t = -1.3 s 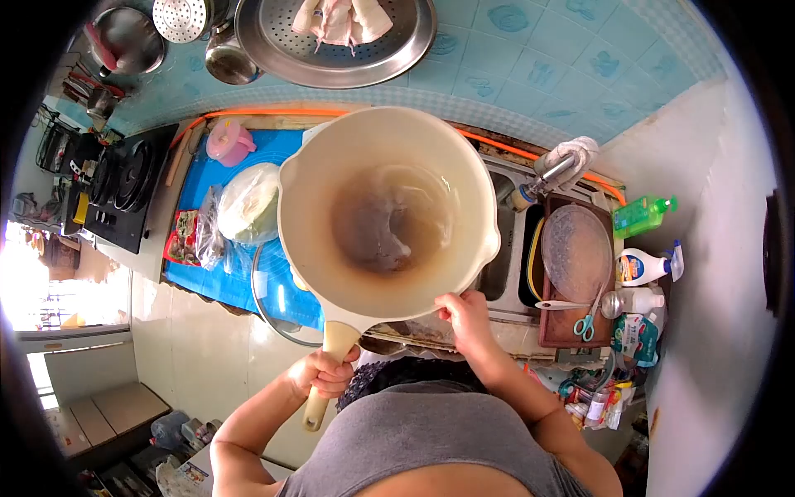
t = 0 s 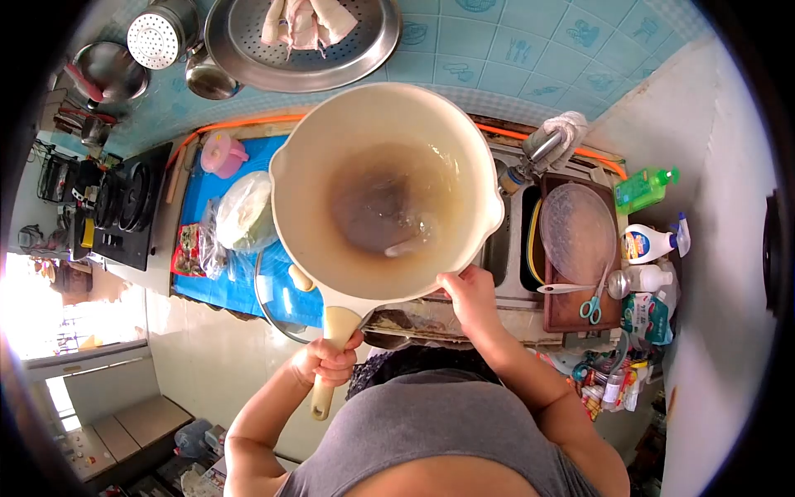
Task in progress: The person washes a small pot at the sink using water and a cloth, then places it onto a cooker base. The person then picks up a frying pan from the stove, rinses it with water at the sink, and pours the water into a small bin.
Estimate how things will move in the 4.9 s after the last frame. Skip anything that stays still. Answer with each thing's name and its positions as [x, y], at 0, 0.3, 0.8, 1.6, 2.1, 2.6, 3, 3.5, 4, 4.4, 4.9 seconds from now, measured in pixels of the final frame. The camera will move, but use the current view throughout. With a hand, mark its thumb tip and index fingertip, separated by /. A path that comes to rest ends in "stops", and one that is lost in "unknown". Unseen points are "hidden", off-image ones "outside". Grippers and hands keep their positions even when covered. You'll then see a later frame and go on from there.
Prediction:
cream frying pan: [384, 194] [393, 204] [381, 211] [393, 209] [344, 233] [287, 378] [295, 448] [354, 430] [338, 448] [320, 478] [325, 493]
small bin with purple liner: hidden hidden hidden hidden hidden hidden [456, 311] [456, 288] [413, 373] [375, 450] [364, 469]
white patterned cabinet curtain: hidden hidden hidden hidden hidden [463, 322] [503, 340] [527, 335] stops
left hand: [341, 358]/[344, 346] [346, 359]/[348, 348] [338, 366]/[338, 353] [344, 368]/[348, 355] [353, 401]/[354, 384] [315, 487]/[319, 475] outside [401, 492]/[404, 485] outside/[392, 495] outside outside
right hand: [441, 274]/[435, 272] [447, 280]/[439, 277] [435, 291]/[428, 294] [447, 289]/[438, 287] [416, 352]/[405, 349] [450, 321]/[453, 314] [485, 338]/[489, 335] [466, 304]/[473, 301] [444, 376]/[445, 374] [409, 447]/[408, 444] [400, 465]/[396, 462]

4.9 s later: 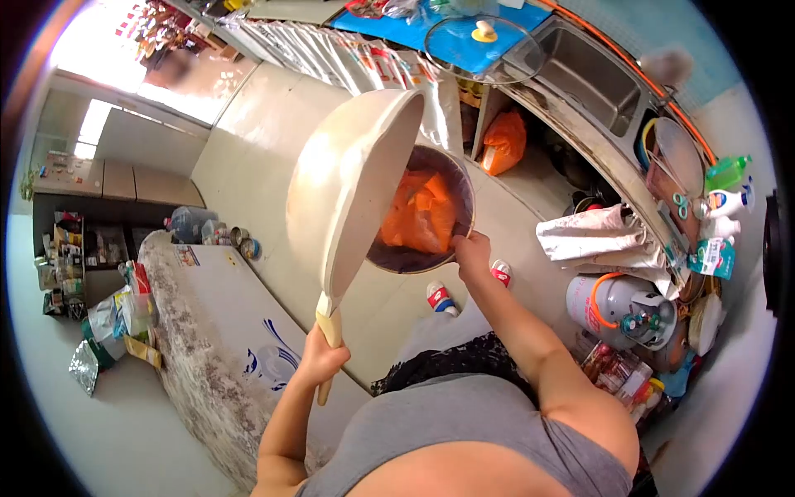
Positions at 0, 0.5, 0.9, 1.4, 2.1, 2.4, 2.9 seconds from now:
cream frying pan: [354, 193] [341, 171] [333, 169] [339, 185] [374, 198] [374, 197] [470, 171]
small bin with purple liner: [416, 210] [414, 206] [415, 206] [428, 210] [444, 215] [469, 216] [535, 192]
left hand: [345, 349]/[339, 329] [334, 364]/[325, 346] [334, 375]/[325, 355] [338, 379]/[331, 355] [367, 374]/[363, 354] [368, 332]/[372, 319] [449, 260]/[459, 256]
right hand: [456, 240]/[451, 238] [459, 241]/[457, 243] [462, 242]/[461, 246] [470, 247]/[467, 244] [479, 249]/[477, 247] [497, 253]/[497, 250] [540, 227]/[541, 226]

